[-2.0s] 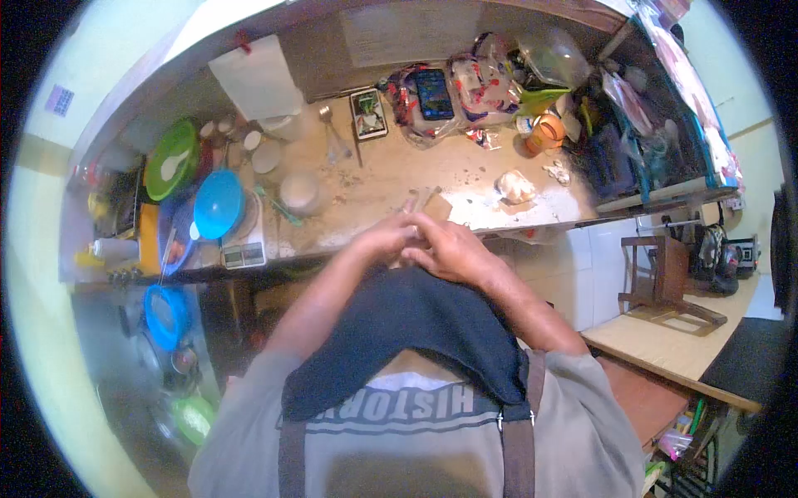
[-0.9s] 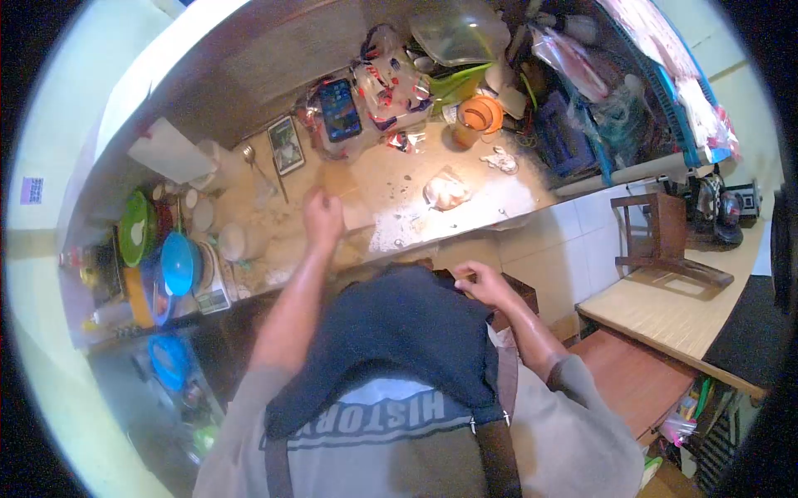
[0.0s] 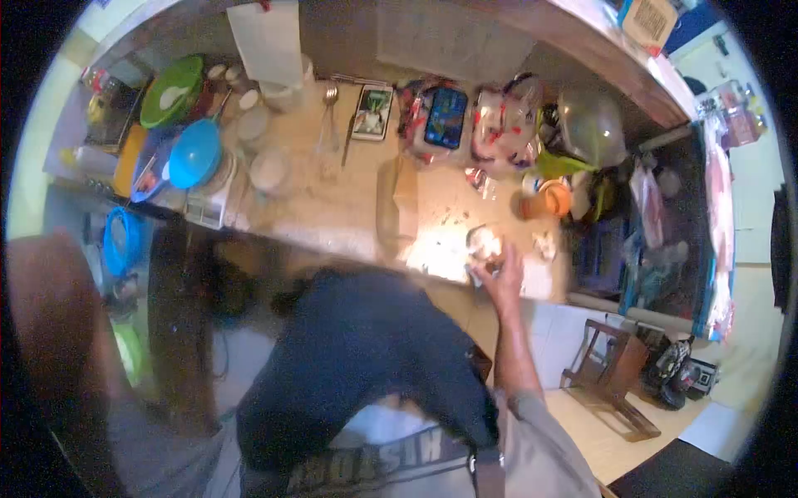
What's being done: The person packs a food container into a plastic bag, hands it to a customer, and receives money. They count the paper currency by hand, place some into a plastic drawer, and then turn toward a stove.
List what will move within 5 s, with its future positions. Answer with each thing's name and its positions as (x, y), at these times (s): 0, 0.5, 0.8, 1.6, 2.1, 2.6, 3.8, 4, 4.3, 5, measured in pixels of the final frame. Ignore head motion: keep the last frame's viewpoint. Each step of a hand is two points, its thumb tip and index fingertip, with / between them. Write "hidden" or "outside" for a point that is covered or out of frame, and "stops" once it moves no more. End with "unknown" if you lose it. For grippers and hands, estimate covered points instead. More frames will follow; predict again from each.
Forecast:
small bag of crackers: (484, 245) (481, 219) stops
right hand: (477, 264)/(507, 237) (498, 231)/(518, 215) (514, 257)/(516, 257) (372, 373)/(371, 367) (398, 286)/(403, 283) (401, 279)/(406, 271) (661, 209)/(667, 203) (659, 199)/(660, 194) (650, 208)/(654, 191) (669, 208)/(669, 209)

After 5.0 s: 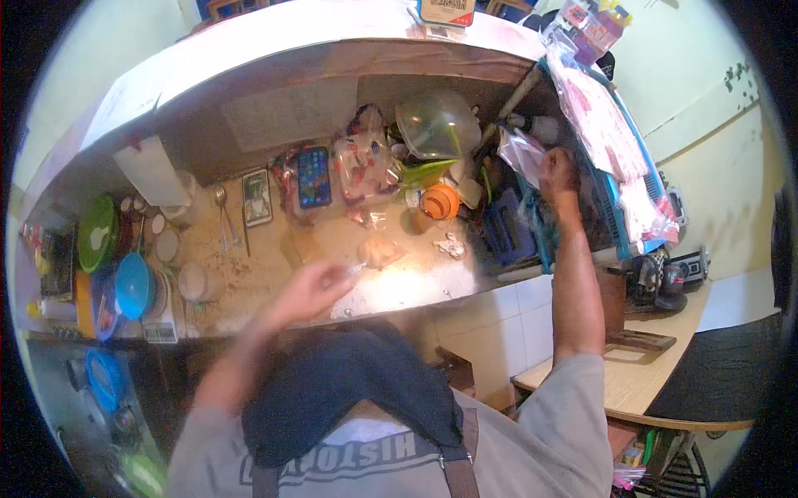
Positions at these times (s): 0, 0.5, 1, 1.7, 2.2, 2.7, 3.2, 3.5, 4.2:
clear plastic carrier bag: hidden hidden hidden (543, 162) (539, 193) (308, 244) (206, 301) (230, 304) (206, 333)
left hand: (346, 283)/(344, 266) (532, 160)/(540, 148) (525, 147)/(533, 141) (525, 162)/(526, 157) (526, 157)/(535, 145) (244, 222)/(288, 202) (142, 287)/(173, 263) (184, 326)/(184, 276) (228, 351)/(220, 311)
right hand: (546, 154)/(548, 154) (545, 158)/(546, 156) (546, 166)/(548, 161) (545, 160)/(548, 162) (589, 221)/(608, 198) (405, 202)/(416, 164) (279, 314)/(278, 285) (305, 307)/(305, 281) (228, 357)/(234, 348)

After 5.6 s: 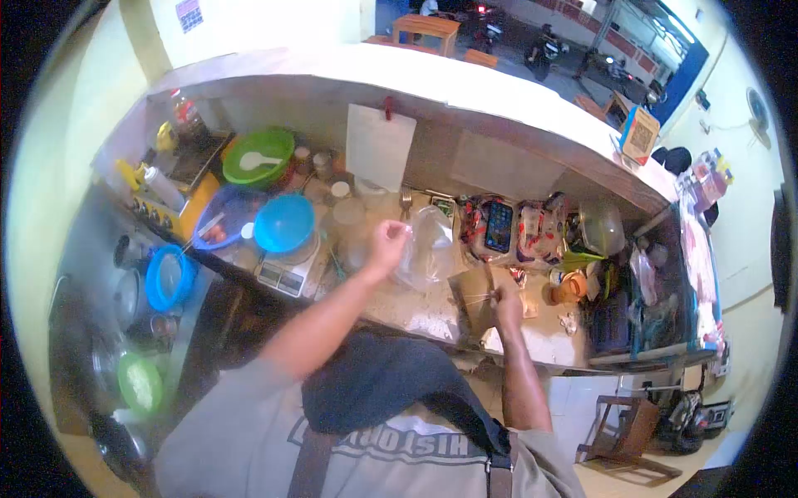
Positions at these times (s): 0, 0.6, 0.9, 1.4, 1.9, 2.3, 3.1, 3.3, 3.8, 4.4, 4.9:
brown paper food package: (474, 296) (453, 286) (454, 293) (452, 292) (457, 291) (453, 294) (463, 294) (445, 285) (438, 290) (435, 295) (440, 311)
small bag of crackers: (524, 305) (524, 305) (524, 305) (524, 305) (524, 305) (524, 305) (517, 305) (524, 308) (457, 281) (461, 297) hidden
clear plastic carrier bag: (424, 247) (438, 255) (444, 280) (456, 288) (480, 291) (460, 282) (466, 291) (450, 282) (430, 284) (446, 290) (442, 311)
left hand: (407, 228)/(404, 226) (429, 249)/(431, 246) (430, 301)/(429, 297) (446, 292)/(428, 280) (469, 310)/(469, 300) (455, 254)/(446, 243) (434, 288)/(431, 275) (430, 262)/(428, 246) (436, 266)/(436, 243) (431, 267)/(436, 247) (463, 301)/(472, 254)
right hand: (494, 292)/(497, 294) (471, 284)/(472, 286) (478, 290)/(479, 294) (479, 285)/(475, 290) (479, 284)/(480, 285) (486, 267)/(498, 260) (509, 308)/(517, 295) (526, 306)/(533, 294) (462, 287)/(459, 273) (479, 320)/(482, 309) (457, 292)/(452, 277)

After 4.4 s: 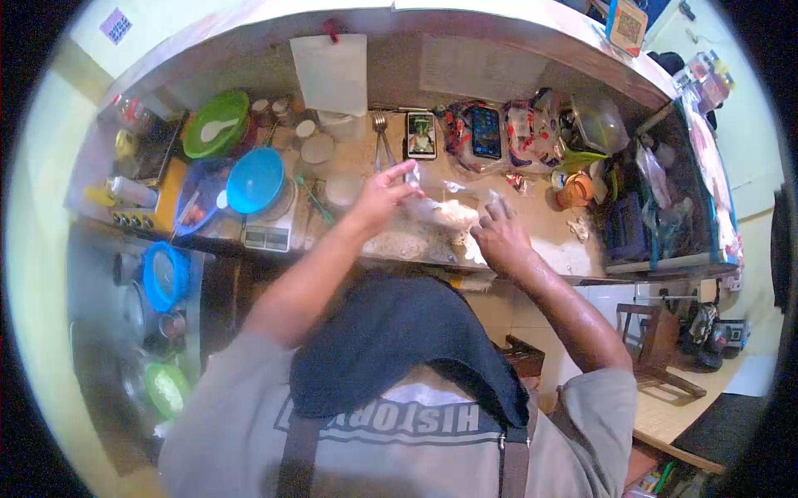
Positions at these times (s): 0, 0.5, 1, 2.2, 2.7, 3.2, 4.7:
brown paper food package: (430, 217) (438, 231) (446, 248) hidden hidden outside outside
clear plastic carrier bag: (443, 209) (441, 233) (449, 242) hidden hidden outside outside
left hand: (414, 186)/(416, 164) (457, 218)/(456, 164) (475, 205)/(481, 172) unknown
right hand: (480, 237)/(481, 224) (448, 209)/(439, 193) (470, 207)/(465, 146) unknown

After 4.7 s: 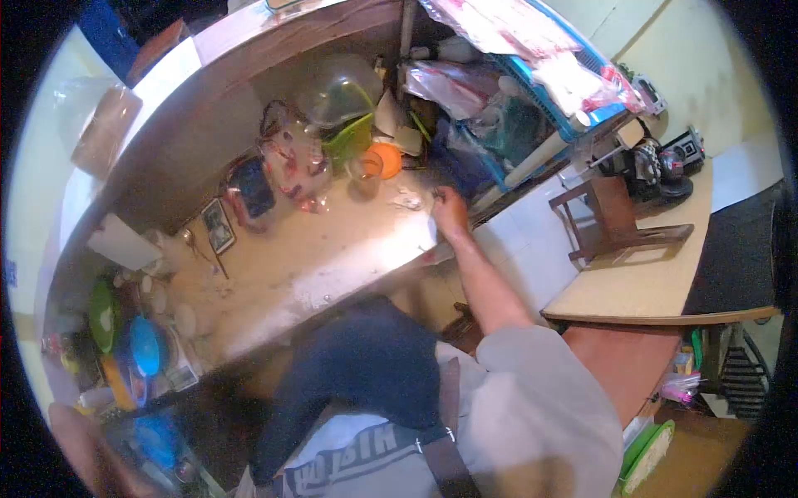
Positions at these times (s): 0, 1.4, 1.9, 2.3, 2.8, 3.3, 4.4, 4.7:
folded blue banknote: hidden hidden (223, 67) (317, 193) (421, 231) (499, 261) (300, 245) (300, 245)
small plastic cash drawer: hidden hidden hidden hidden (496, 203) (512, 211) (512, 211) hidden
right hand: (440, 193)/(441, 184) (229, 218)/(235, 215) (164, 69)/(178, 61) (360, 173)/(351, 171) (500, 190)/(494, 189) (522, 240)/(520, 235) (503, 181)/(510, 173) (504, 241)/(504, 237)

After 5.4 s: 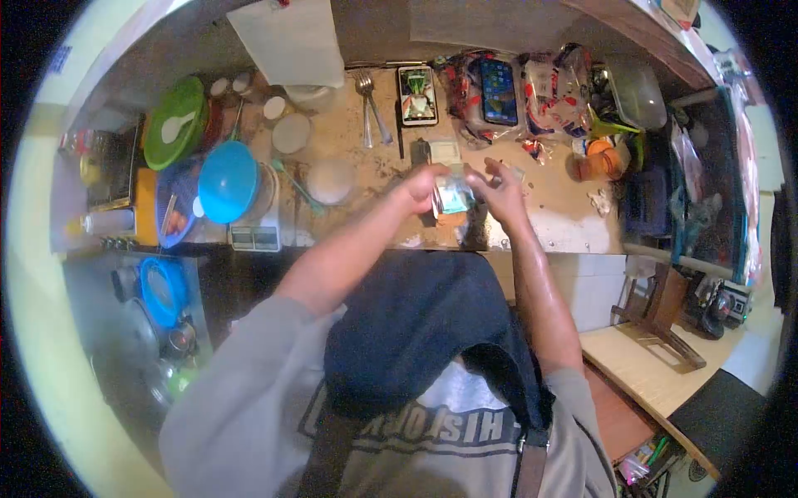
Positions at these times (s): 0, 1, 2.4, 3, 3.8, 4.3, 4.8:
stack of banknotes: (449, 184) (460, 183) (454, 176) (487, 197) (495, 193) (556, 207) (584, 221)
left hand: (450, 168)/(467, 171) (462, 174)/(468, 171) (462, 167)/(464, 164) (478, 169)/(499, 174) (483, 176)/(490, 165) (472, 155)/(473, 153) (484, 175)/(490, 173)
right hand: (470, 178)/(485, 161) (467, 185)/(477, 185) (571, 200)/(578, 198) (496, 191)/(499, 188) (509, 188)/(508, 179) (558, 200)/(561, 192) (585, 215)/(586, 207)

